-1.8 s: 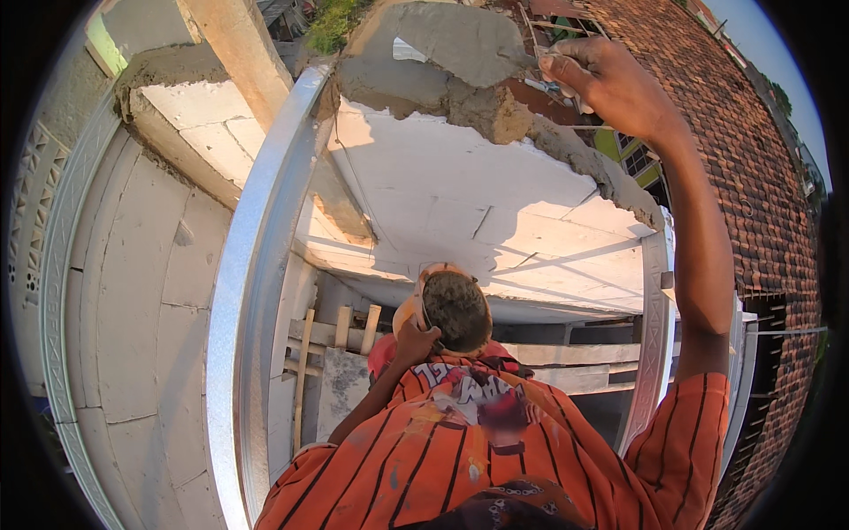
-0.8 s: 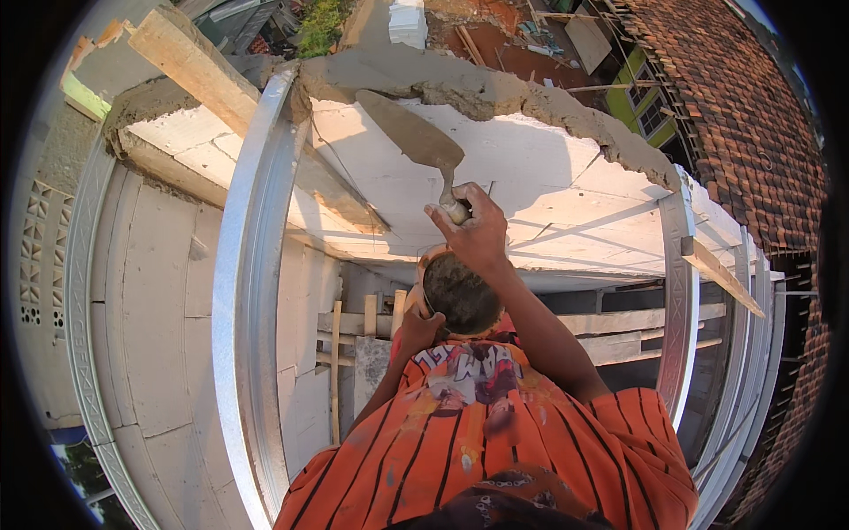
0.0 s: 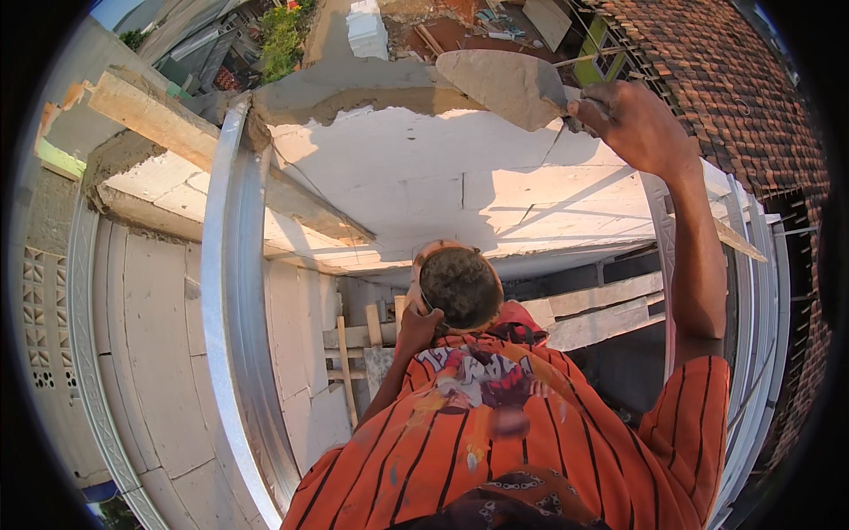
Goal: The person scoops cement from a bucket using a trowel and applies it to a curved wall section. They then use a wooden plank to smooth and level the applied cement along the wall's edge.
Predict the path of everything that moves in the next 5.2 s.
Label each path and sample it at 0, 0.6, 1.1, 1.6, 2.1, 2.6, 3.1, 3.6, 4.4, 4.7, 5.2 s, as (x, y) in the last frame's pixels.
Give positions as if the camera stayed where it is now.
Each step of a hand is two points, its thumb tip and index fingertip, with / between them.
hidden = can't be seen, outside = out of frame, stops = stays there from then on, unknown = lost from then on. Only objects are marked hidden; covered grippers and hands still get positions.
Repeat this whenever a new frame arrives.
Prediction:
metal trowel with wooden handle: (528, 93) (541, 67) (556, 19) (531, 36) (533, 33) (553, 76) (551, 59) (509, 264) (518, 172) (510, 21) (520, 61)
right hand: (584, 109)/(589, 104) (596, 67)/(603, 60) (620, 36)/(637, 38) (596, 46)/(603, 35) (620, 33)/(643, 42) (605, 72)/(616, 72) (626, 83)/(631, 65) (527, 273)/(531, 269) (582, 193)/(585, 203) (577, 73)/(585, 57) (573, 52)/(589, 63)

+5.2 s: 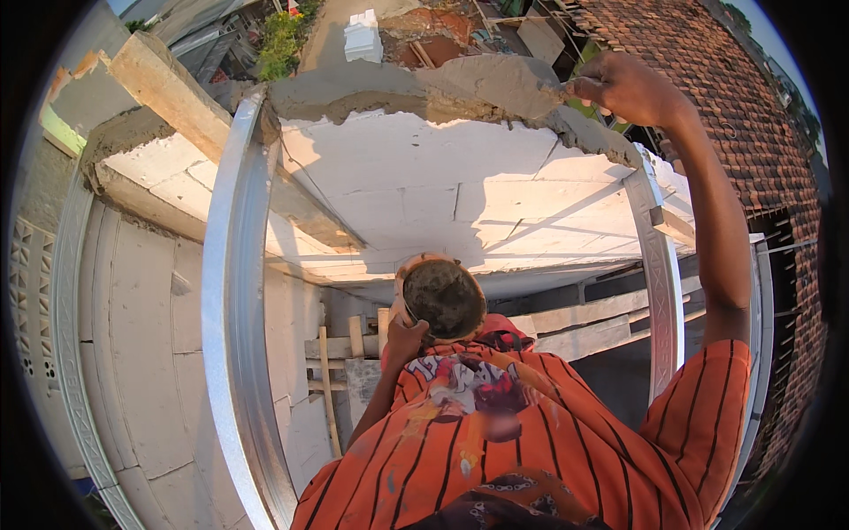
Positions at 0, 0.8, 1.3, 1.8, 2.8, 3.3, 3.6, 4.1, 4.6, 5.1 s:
metal trowel with wooden handle: (524, 87) (539, 25) (515, 48) (402, 147) (514, 251) (473, 302) (498, 289) (618, 106) (595, 131) (652, 128)
orange bucket of cement: (440, 298) (442, 300) (441, 299) (442, 302) (446, 299) (453, 300) (456, 298) (462, 297) (452, 298) (451, 298)
left hand: (424, 321)/(412, 323) (425, 324)/(414, 319) (424, 322)/(414, 323) (425, 322)/(415, 322) (427, 326)/(419, 320) (433, 325)/(426, 319) (430, 321)/(427, 314) (438, 319)/(432, 308) (431, 318)/(421, 314) (429, 322)/(423, 317)
right hand: (573, 83)/(587, 93) (582, 91)/(592, 69) (558, 105)/(564, 85) (424, 197)/(442, 179) (536, 269)/(546, 269) (489, 311)/(496, 307) (522, 304)/(527, 300) (643, 158)/(656, 147) (627, 139)/(633, 145) (682, 158)/(684, 176)

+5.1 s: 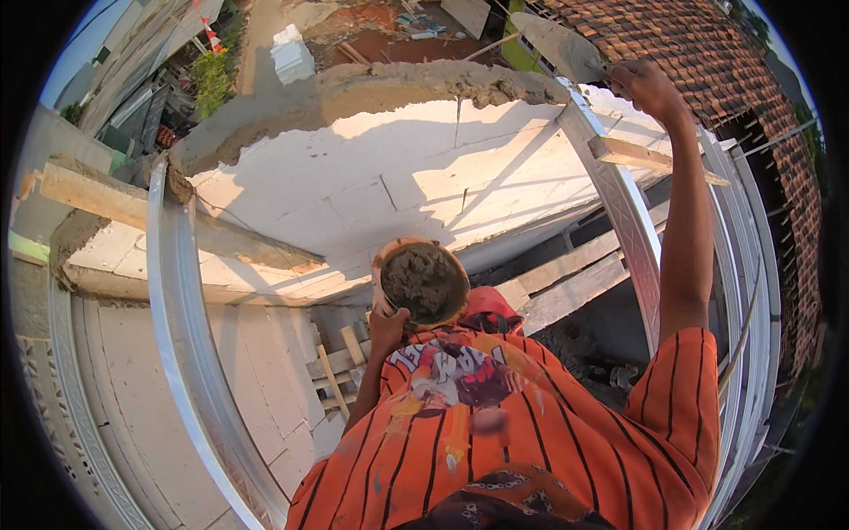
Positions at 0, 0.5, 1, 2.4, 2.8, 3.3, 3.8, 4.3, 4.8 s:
metal trowel with wooden handle: (576, 56) (478, 225) (425, 150) (411, 216) (420, 305) (433, 298) (454, 295) (458, 292) (455, 304)
orange bucket of cement: (422, 281) (422, 282) (412, 288) (408, 289) (405, 289) (408, 292) (430, 300) (433, 298) (433, 313)
long wooden plank: (661, 160) (661, 160) (661, 160) (661, 160) (661, 160) (646, 175) (628, 159) (489, 48) (412, 52)
left hand: (406, 311)/(400, 308) (407, 314)/(400, 311) (396, 319)/(388, 317) (392, 323)/(385, 319) (392, 325)/(384, 324) (408, 332)/(396, 326) (442, 334)/(437, 335) (445, 329)/(443, 334) (449, 341)/(444, 343)
right hand: (617, 78)/(625, 96) (493, 252)/(496, 258) (435, 186)/(438, 184) (433, 237)/(442, 234) (445, 301)/(452, 287) (695, 183)/(688, 160) (679, 176)/(671, 153) (617, 99)/(600, 67) (508, 68)/(479, 37)

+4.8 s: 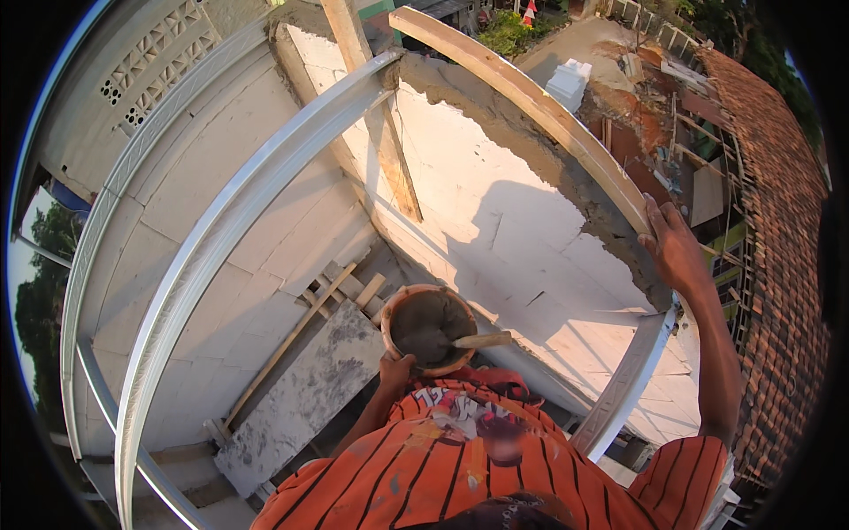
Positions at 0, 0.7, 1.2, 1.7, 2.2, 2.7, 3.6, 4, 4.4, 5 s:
metal trowel with wooden handle: (446, 344) (443, 339) (441, 334) (444, 332) (442, 333) (452, 330) (448, 328) (451, 330) (455, 329) (458, 328)
orange bucket of cement: (428, 330) (425, 327) (425, 323) (428, 321) (415, 317) (435, 320) (426, 320) (427, 321) (430, 320) (438, 316)
long wooden plank: (597, 159) (585, 167) (570, 148) (579, 153) (568, 176) (567, 153) (566, 155) (584, 167) (589, 173) (586, 179)
left hand: (412, 355)/(408, 353) (410, 354)/(405, 353) (411, 349)/(405, 352) (414, 346)/(408, 345) (392, 354)/(389, 341) (418, 345)/(416, 339) (411, 346)/(406, 342) (411, 345)/(408, 338) (414, 344)/(410, 338) (418, 338)/(413, 332)
right hand: (649, 240)/(653, 199) (626, 225)/(621, 183) (602, 192)/(587, 152) (620, 207)/(599, 164) (617, 215)/(599, 178) (601, 184)/(577, 141) (599, 192)/(579, 150) (613, 193)/(595, 158) (621, 223)/(610, 203) (624, 222)/(614, 178)

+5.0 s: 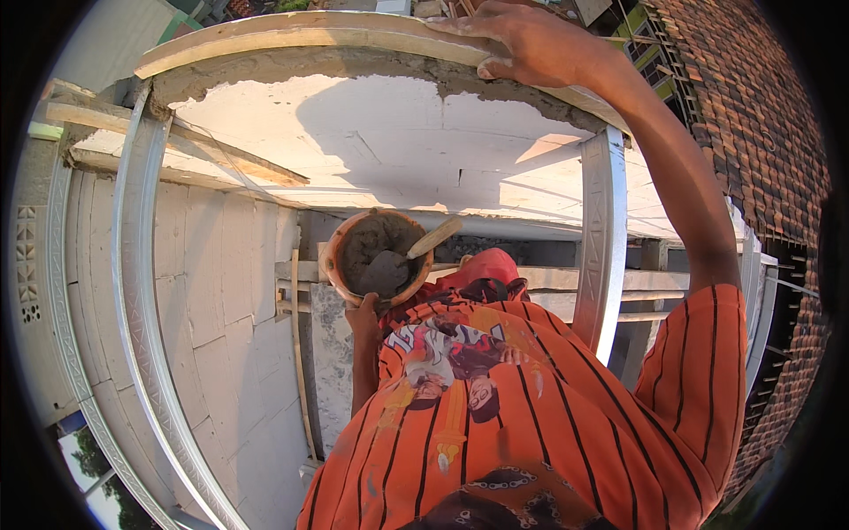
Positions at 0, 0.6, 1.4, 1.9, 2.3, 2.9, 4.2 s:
metal trowel with wooden handle: (399, 262) (443, 272) (494, 285) (534, 304) (535, 315) (535, 315) hidden
orange bucket of cement: (379, 257) (406, 249) (459, 274) (510, 293) (517, 310) (517, 310) hidden
long wooden plank: (431, 40) (420, 23) (420, 23) (420, 23) (420, 23) (420, 23) (461, 39)
left hand: (375, 293)/(367, 289) (375, 270)/(373, 265) (439, 297)/(438, 277) (395, 272)/(394, 256) (393, 245)/(389, 233) (441, 181)/(449, 160) (257, 4)/(247, 11)
right hand: (485, 66)/(441, 24) (367, 233)/(390, 231) (469, 268)/(464, 272) (501, 290)/(498, 297) (510, 303)/(510, 308) (446, 272)/(455, 247) (630, 118)/(631, 97)

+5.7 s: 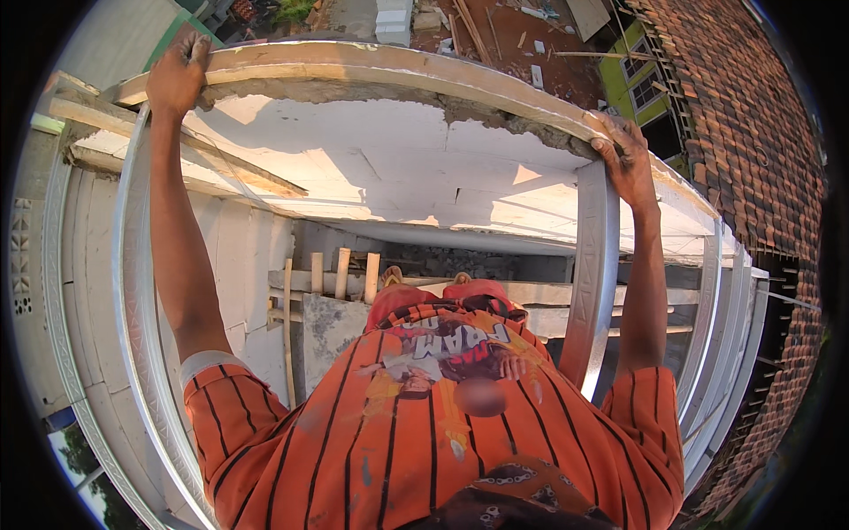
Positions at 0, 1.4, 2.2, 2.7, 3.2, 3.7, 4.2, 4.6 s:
long wooden plank: (458, 77) (478, 92) (455, 61) (501, 66) (483, 68) (481, 60) (482, 62) (488, 96)
left hand: (207, 38)/(198, 38) (213, 35)/(202, 36) (183, 41)/(176, 36) unknown
right hand: (596, 141)/(599, 115) (607, 154)/(605, 127) (592, 116)/(586, 90) (643, 161)/(640, 136) (638, 161)/(634, 136) (645, 165)/(644, 143) (638, 160)/(634, 136) (637, 168)/(634, 143)

